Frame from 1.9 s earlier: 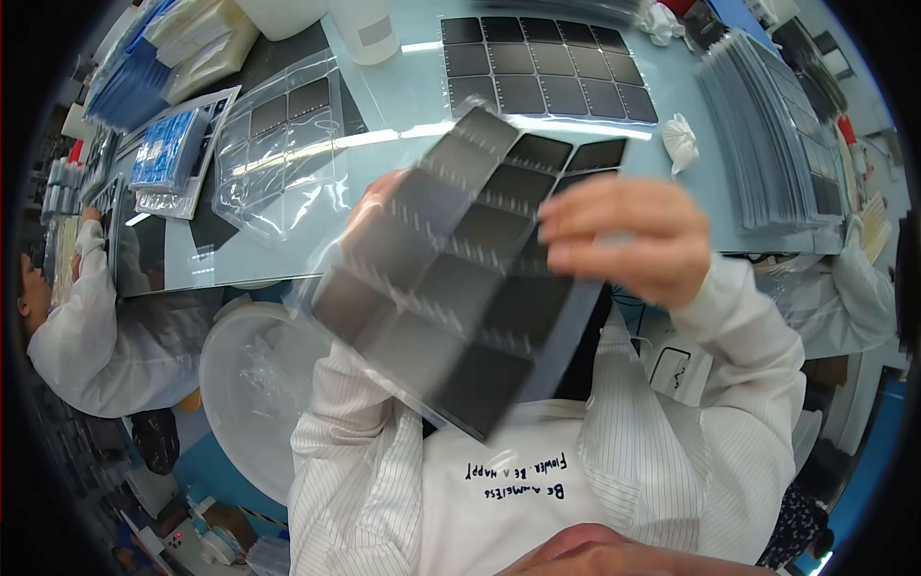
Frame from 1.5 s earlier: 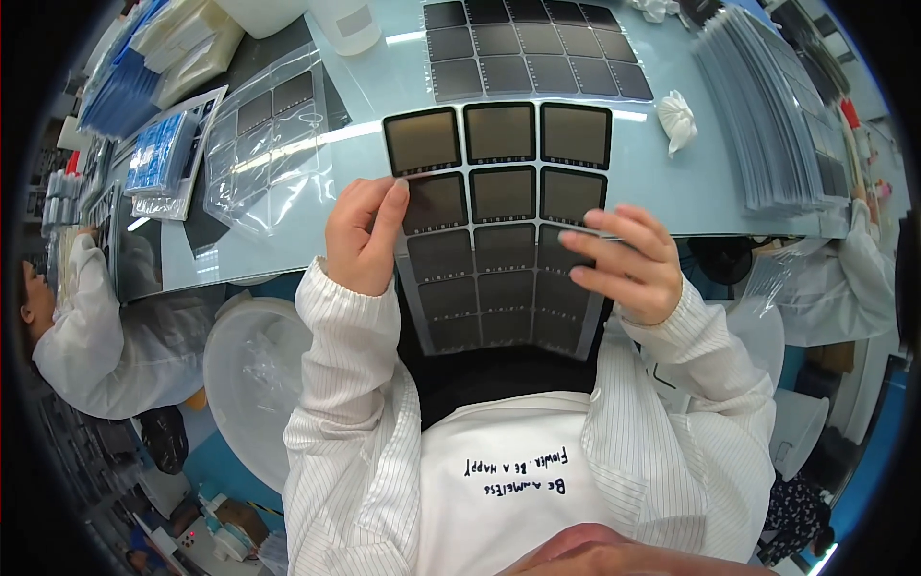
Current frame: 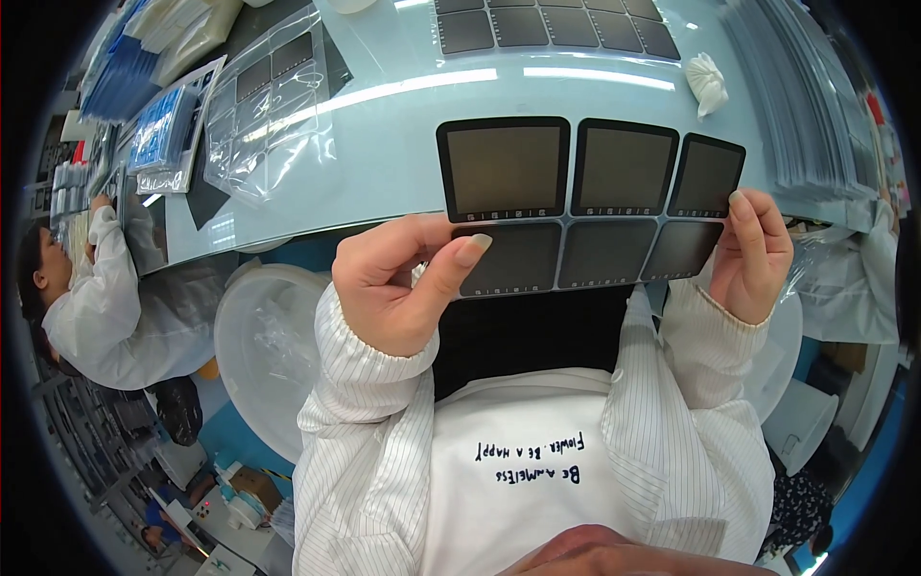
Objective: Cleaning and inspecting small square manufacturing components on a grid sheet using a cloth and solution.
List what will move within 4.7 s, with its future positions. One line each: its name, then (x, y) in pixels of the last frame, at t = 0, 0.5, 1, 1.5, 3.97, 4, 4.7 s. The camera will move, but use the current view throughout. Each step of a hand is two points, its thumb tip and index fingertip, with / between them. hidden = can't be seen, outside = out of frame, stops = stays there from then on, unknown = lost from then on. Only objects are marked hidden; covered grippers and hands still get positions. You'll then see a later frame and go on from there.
grid sheet of dark square panels: (604, 213) (598, 219) (565, 227) (524, 221) (642, 178) (645, 173) (639, 168)
left hand: (475, 242)/(463, 249) (464, 258)/(449, 265) (402, 256)/(408, 242) (360, 247)/(370, 253) (491, 288)/(509, 267) (493, 289)/(512, 265) (463, 266)/(488, 265)
right hand: (739, 199)/(728, 190) (740, 202)/(730, 193) (723, 211)/(713, 205) (701, 219)/(695, 211) (793, 173)/(783, 140) (796, 170)/(785, 137) (829, 139)/(817, 99)

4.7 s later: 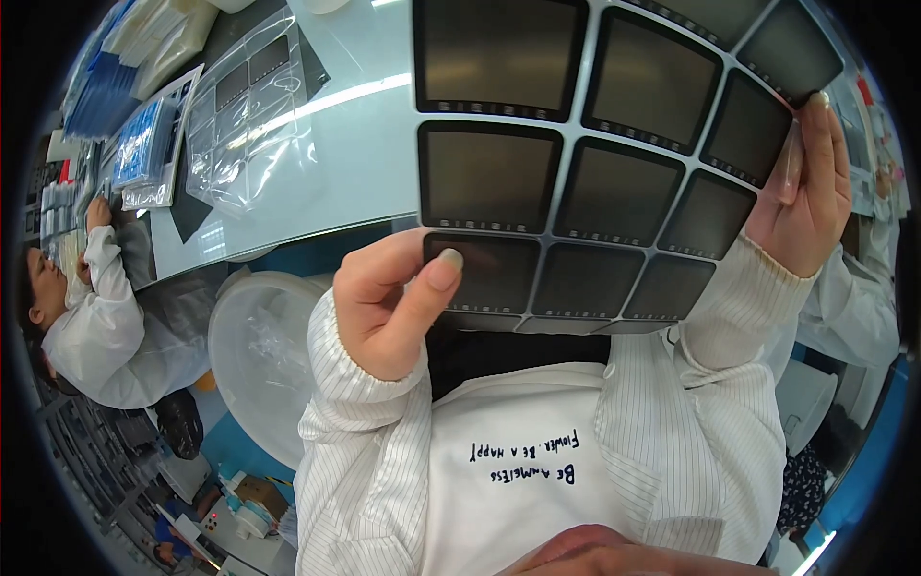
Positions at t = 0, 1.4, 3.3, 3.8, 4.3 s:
grid sheet of dark square panels: (626, 158) (519, 122) (642, 95) (620, 101) (546, 110)
single dark square panel: (564, 327) (519, 294) (616, 218) (602, 212) (531, 250)
left hand: (449, 269)/(475, 265) (324, 246)/(354, 232) (431, 216)/(430, 257) (385, 213)/(395, 252) (344, 225)/(364, 248)

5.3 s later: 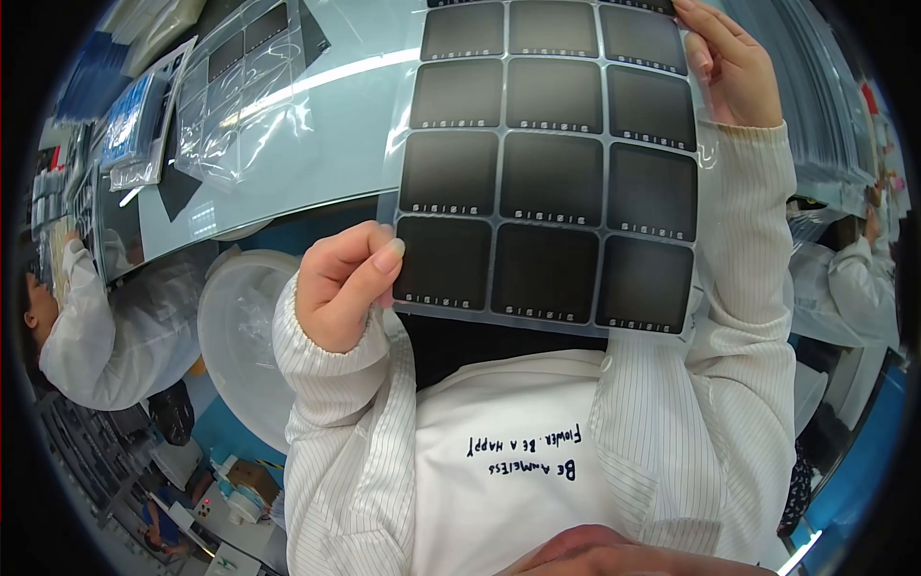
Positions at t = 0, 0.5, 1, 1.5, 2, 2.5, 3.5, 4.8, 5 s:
grid sheet of dark square panels: (551, 130) (540, 145) (545, 144) (550, 109) (562, 101) (532, 84) (553, 72) (530, 59) (529, 51)
single dark square panel: (544, 272) (531, 307) (540, 288) (551, 234) (561, 220) (516, 211) (516, 202) hidden hidden
left hand: (388, 249)/(388, 284) (408, 307)/(387, 317) (434, 305)/(412, 313) (450, 233)/(422, 259) (460, 223)/(424, 246) (561, 225)/(494, 202) (516, 194)/(484, 181) (295, 237)/(320, 255) (163, 155)/(172, 162)
right hand: (694, 3)/(681, 5) (692, 28)/(668, 9) (676, 32)/(657, 23) (730, 51)/(627, 55) (621, 237)/(614, 191) (582, 201)/(557, 162) (641, 174)/(626, 137) (620, 147)/(622, 107) (613, 141)/(621, 96)

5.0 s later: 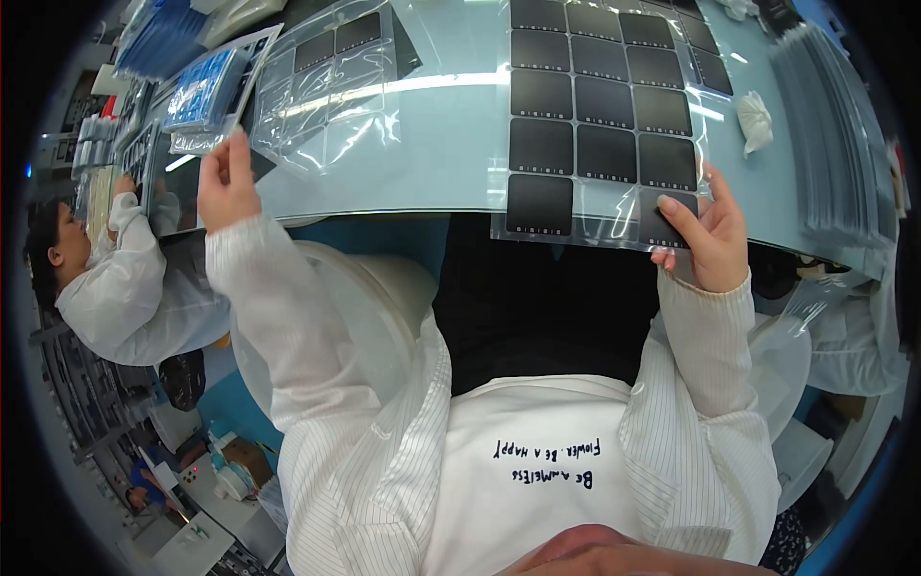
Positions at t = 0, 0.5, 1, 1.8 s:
clear plastic sheet with two dark panels: (328, 92) (311, 104) (401, 238) (485, 304)
left hand: (239, 134)/(244, 143) (257, 98)/(250, 96) (364, 330)/(409, 130) (458, 362)/(550, 309)
right hand: (667, 198)/(677, 155) (742, 219)/(780, 176) (571, 317)/(611, 184) (561, 393)/(542, 278)

